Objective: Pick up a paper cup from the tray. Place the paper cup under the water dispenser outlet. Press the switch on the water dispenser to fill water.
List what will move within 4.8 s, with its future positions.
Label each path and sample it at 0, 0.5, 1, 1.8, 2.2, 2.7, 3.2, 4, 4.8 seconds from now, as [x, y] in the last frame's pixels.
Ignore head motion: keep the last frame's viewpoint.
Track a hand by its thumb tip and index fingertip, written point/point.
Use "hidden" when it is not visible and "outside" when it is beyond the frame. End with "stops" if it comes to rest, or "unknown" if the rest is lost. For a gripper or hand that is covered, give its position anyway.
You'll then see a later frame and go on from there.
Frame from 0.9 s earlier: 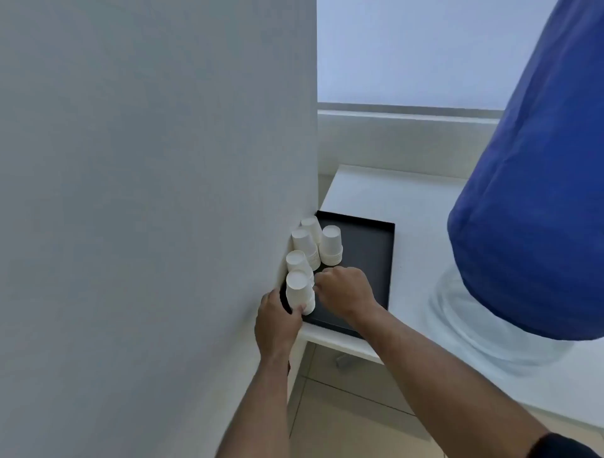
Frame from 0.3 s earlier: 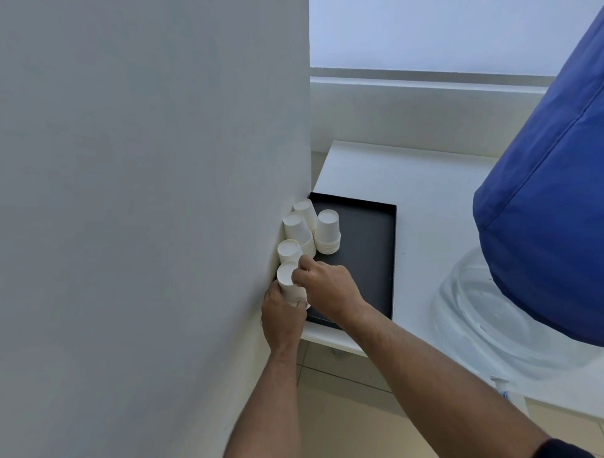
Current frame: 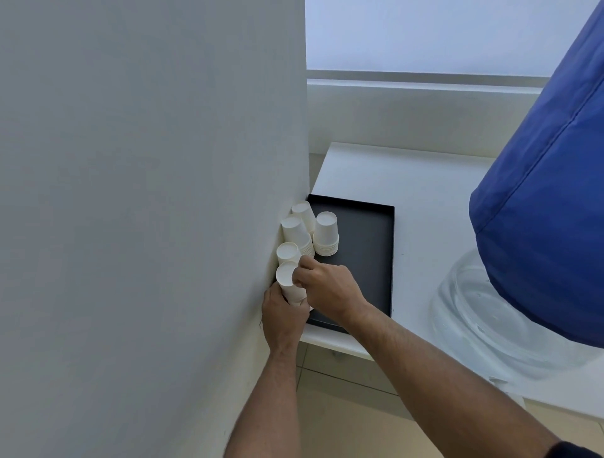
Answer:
white paper cup: [289, 281] [298, 275] [343, 255] [430, 337] [506, 399] outside outside [505, 414] [508, 413]
left hand: [310, 300]/[288, 283] [317, 303]/[293, 288] [337, 294]/[283, 269] [456, 351]/[414, 311] [538, 428]/[491, 361] [555, 437]/[525, 385] [537, 434]/[520, 387] [530, 420]/[517, 393] [513, 394]/[507, 392]
right hand: [311, 284]/[304, 286] [310, 275]/[309, 275] [366, 261]/[368, 259] [451, 360]/[445, 356] [496, 430]/[512, 378] outside/[585, 435] outside/[541, 454] [491, 417]/[498, 406] [483, 415]/[499, 400]

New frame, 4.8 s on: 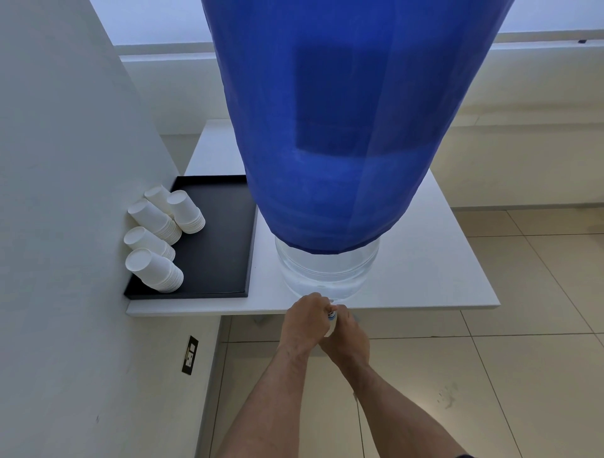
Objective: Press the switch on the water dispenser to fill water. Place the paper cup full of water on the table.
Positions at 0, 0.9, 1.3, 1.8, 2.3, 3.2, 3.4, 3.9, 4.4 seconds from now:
white paper cup: [331, 324] [334, 323] [332, 323] [333, 323] [331, 327] [417, 302] [426, 281] [416, 265] [417, 264]
left hand: [326, 308]/[326, 308] [329, 304]/[327, 311] [329, 297]/[327, 314] [334, 325]/[324, 314] [304, 319]/[311, 335] [411, 314]/[423, 305] [427, 297]/[437, 291] [425, 284]/[428, 275] [429, 281]/[418, 264]
right hand: [315, 331]/[330, 316] [318, 331]/[336, 317] [318, 331]/[335, 316] [321, 325]/[335, 315] [325, 335]/[335, 321] [400, 309]/[422, 294] [410, 290]/[429, 276] [404, 274]/[423, 260] [402, 273]/[423, 253]

